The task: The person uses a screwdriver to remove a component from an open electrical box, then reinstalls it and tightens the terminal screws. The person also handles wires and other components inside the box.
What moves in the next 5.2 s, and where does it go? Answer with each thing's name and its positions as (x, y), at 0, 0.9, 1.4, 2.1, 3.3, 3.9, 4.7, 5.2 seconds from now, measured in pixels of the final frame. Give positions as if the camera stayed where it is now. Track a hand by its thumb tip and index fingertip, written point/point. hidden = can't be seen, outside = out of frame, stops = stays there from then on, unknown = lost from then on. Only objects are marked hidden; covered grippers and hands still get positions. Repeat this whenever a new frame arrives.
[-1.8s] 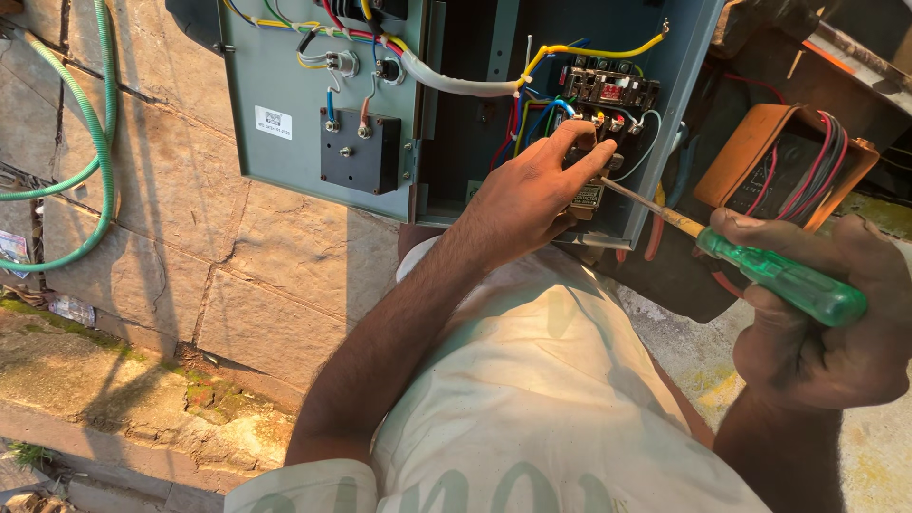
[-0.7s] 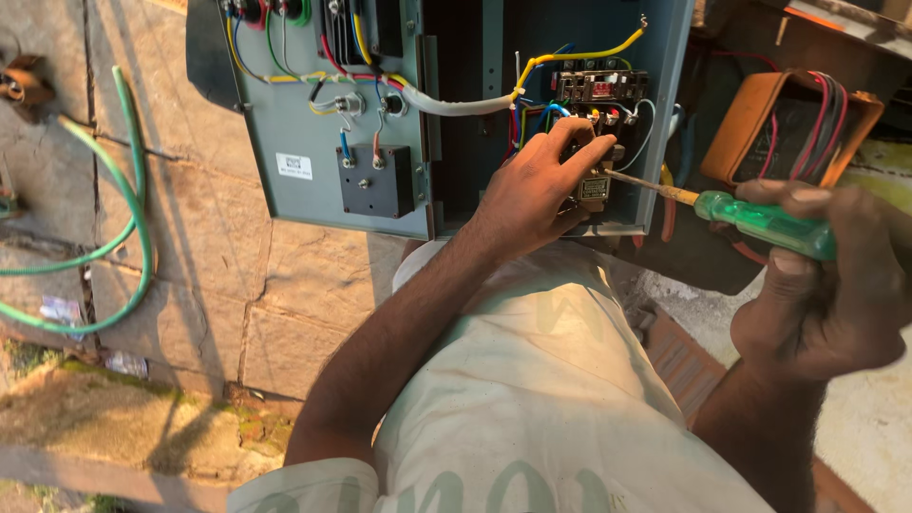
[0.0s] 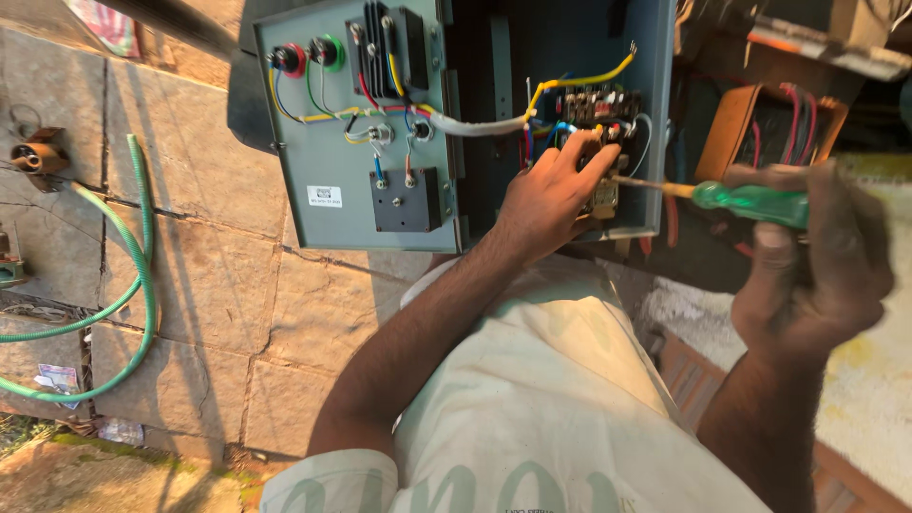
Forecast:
green-handled screwdriver: (720, 197) (754, 164) (726, 180) (731, 191) (872, 228) (728, 218) (710, 190) (710, 190)
dark contact block with four metal contacts: (603, 180) (698, 189) (669, 175) (663, 160) (720, 162) (786, 182) (779, 216) (815, 301)
left hand: (590, 223)/(614, 146) (687, 234)/(723, 154) (657, 226)/(687, 137) (648, 220)/(661, 134) (702, 225)/(736, 133) (759, 251)/(824, 145) (739, 300)/(821, 231) (790, 351)/(853, 373)
right hand: (765, 218)/(803, 166) outside (855, 221)/(908, 184) (862, 206)/(907, 167) outside (796, 235)/(810, 211) (911, 397)/outside (755, 334)/(770, 307)

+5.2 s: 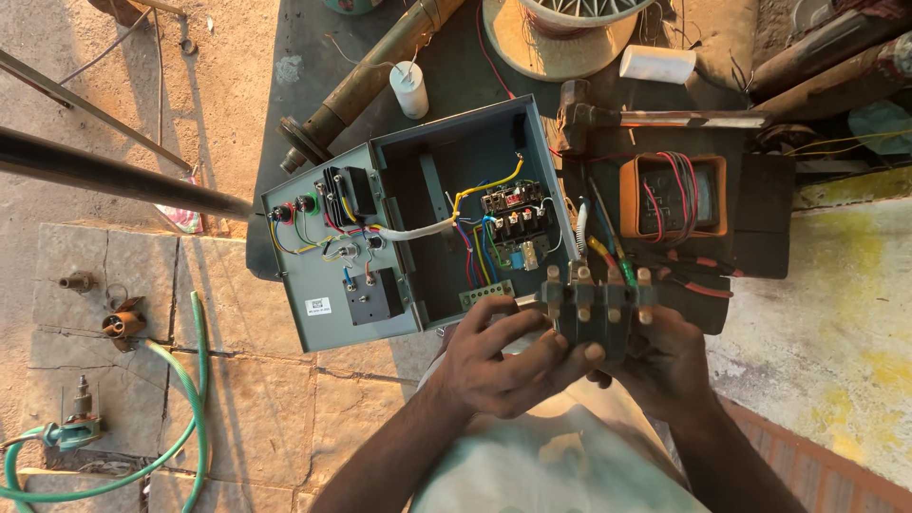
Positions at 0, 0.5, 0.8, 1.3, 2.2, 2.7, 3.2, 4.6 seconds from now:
dark contact block with four metal contacts: (598, 311) (588, 316) (584, 325) (596, 344) (625, 295) (637, 308) (700, 236) (542, 190)
left hand: (580, 352)/(597, 355) (556, 346)/(552, 360) (536, 341)/(532, 315) (536, 325)/(527, 311) (441, 295)/(429, 273) (461, 299)/(461, 265) (488, 289)/(487, 286) (541, 218)/(552, 216)
right hand: (588, 349)/(591, 325) (593, 335)/(599, 325) (585, 344)/(593, 313) (614, 340)/(650, 350) (612, 310)/(614, 306) (615, 324)/(620, 309) (687, 263)/(684, 245) (630, 199)/(657, 127)

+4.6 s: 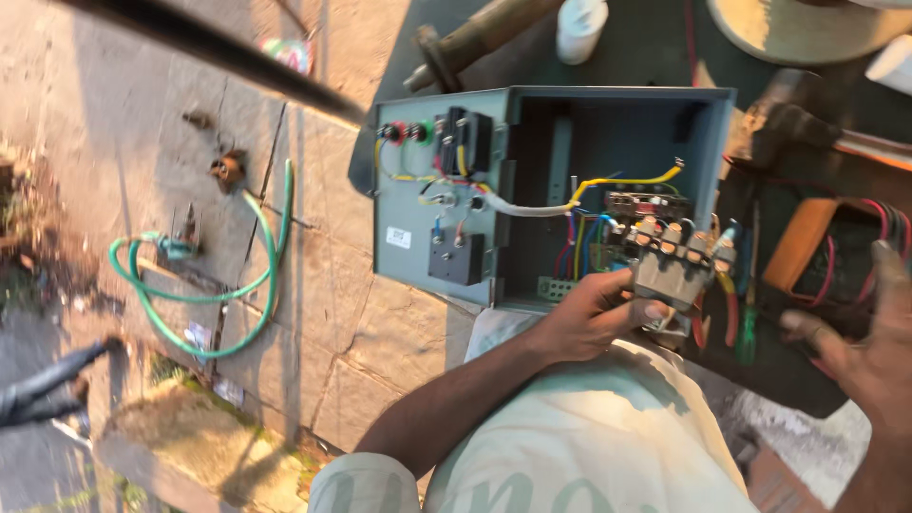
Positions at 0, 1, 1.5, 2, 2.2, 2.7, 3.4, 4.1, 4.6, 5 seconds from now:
dark contact block with four metal contacts: (675, 271) (663, 299) (694, 317) (694, 346) (716, 346) (650, 307) (531, 240) (513, 315) (546, 311) (665, 333)
left hand: (660, 306)/(674, 302) (660, 351)/(664, 338) (679, 369)/(683, 341) (725, 398)/(732, 361) (737, 383)/(757, 356) (652, 346)/(667, 331) (503, 288)/(522, 270) (442, 307)/(438, 223) (458, 330)/(504, 230) (593, 392)/(633, 315)
right hand: (783, 310)/(876, 240) (697, 288)/(733, 262) (695, 293)/(724, 275) (762, 429)/(791, 408) (743, 404)/(769, 386) (677, 348)/(691, 342) (535, 289)/(555, 277) (542, 290)/(557, 280) (581, 320)/(614, 275) (701, 307)/(718, 262)

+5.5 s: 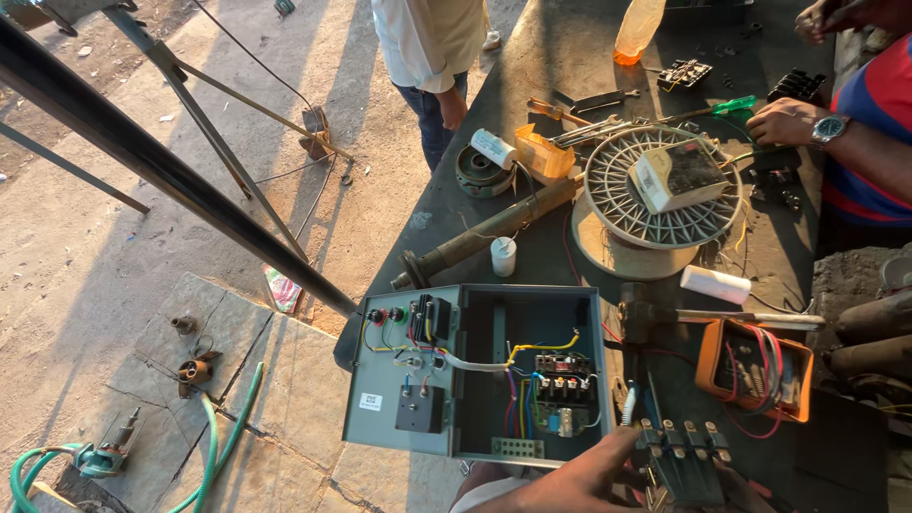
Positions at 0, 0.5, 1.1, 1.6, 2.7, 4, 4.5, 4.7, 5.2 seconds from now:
dark contact block with four metal contacts: (684, 463) (703, 479) (708, 494) (701, 486) (607, 438) (565, 469) (573, 471) (573, 471) (575, 478)
left hand: (644, 499)/(653, 424) (704, 477)/(696, 446) outside/(716, 468) (723, 510)/(698, 463) (600, 449)/(597, 413) (534, 486)/(553, 446) (539, 477)/(561, 459) (540, 483)/(562, 455) (539, 491)/(557, 457)
right hand: (690, 446)/(675, 414) (711, 455)/(686, 429) (738, 499)/(709, 471) outside/(719, 483) (623, 481)/(630, 452) (583, 498)/(588, 461) (613, 465)/(601, 438) (613, 465)/(600, 438) (626, 474)/(602, 449)

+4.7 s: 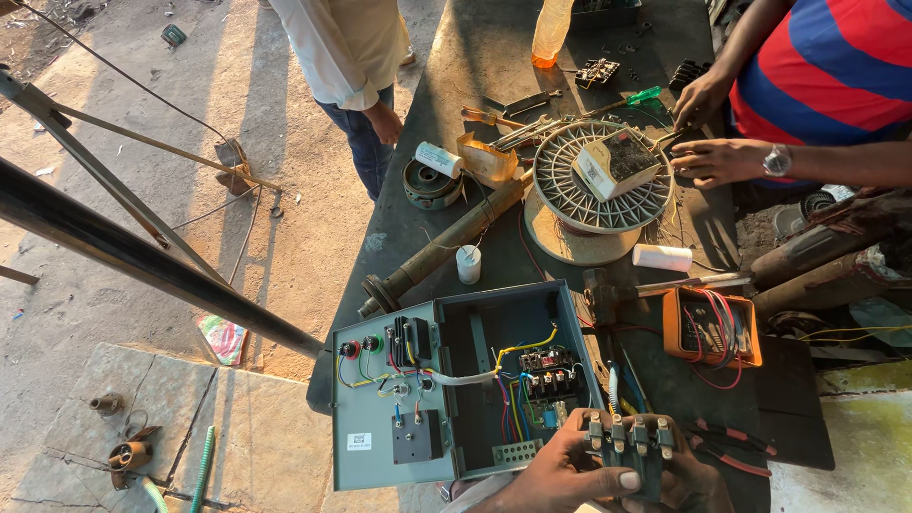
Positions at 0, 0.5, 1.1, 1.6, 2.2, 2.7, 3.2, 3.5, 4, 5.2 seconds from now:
dark contact block with four metal contacts: (628, 453) (634, 459) (634, 461) (630, 458) (627, 459) (626, 463) (625, 463) (627, 466) (625, 470) (631, 473)
left hand: (620, 471)/(620, 440) (622, 480)/(620, 442) (625, 482)/(633, 466) (621, 477)/(630, 466) (616, 478)/(625, 473) (622, 482)/(635, 466) (619, 481)/(618, 437) (619, 481)/(616, 445) (622, 494)/(627, 473) (629, 494)/(630, 472)
right hand: (658, 438)/(634, 415) (673, 444)/(639, 426) (631, 492)/(634, 437) (633, 487)/(633, 440) (654, 459)/(634, 432) (628, 495)/(625, 440) (654, 459)/(634, 431) (622, 503)/(621, 461) (644, 481)/(630, 441) (654, 462)/(636, 436)

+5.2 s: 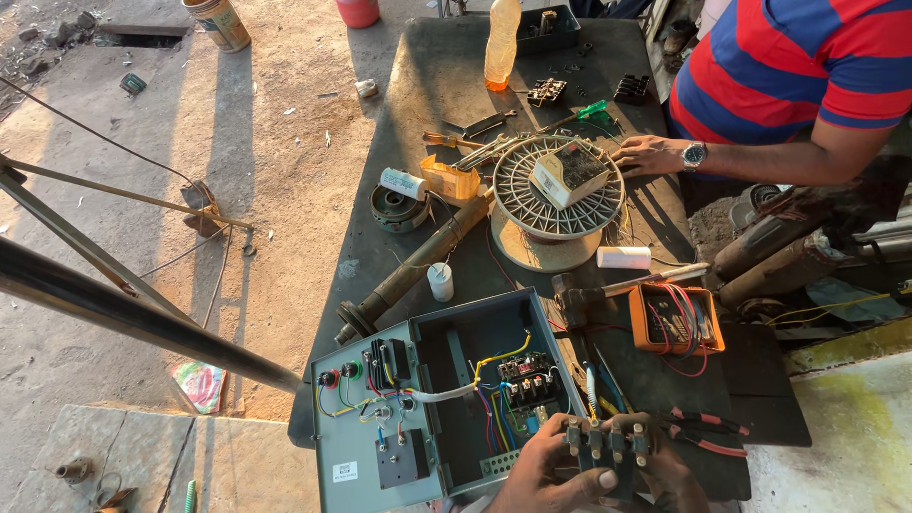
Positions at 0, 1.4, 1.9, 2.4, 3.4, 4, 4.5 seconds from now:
green-handled screwdriver: (618, 392) (618, 392) (618, 392) (618, 392) (636, 401) (577, 403) (545, 361)
dark contact block with four metal contacts: (606, 456) (589, 445) (667, 420) (663, 381) stops
left hand: (601, 473)/(605, 455) (587, 448)/(590, 426) (565, 438)/(575, 434) (547, 439)/(557, 440) (486, 450)/(493, 440) (382, 449)/(396, 439) (377, 432)/(392, 421)
right hand: (629, 446)/(611, 424) (603, 483)/(604, 443) (680, 408)/(678, 399) (671, 360)/(665, 360) (658, 442)/(667, 425) (615, 436)/(626, 427) (599, 402)/(608, 386)

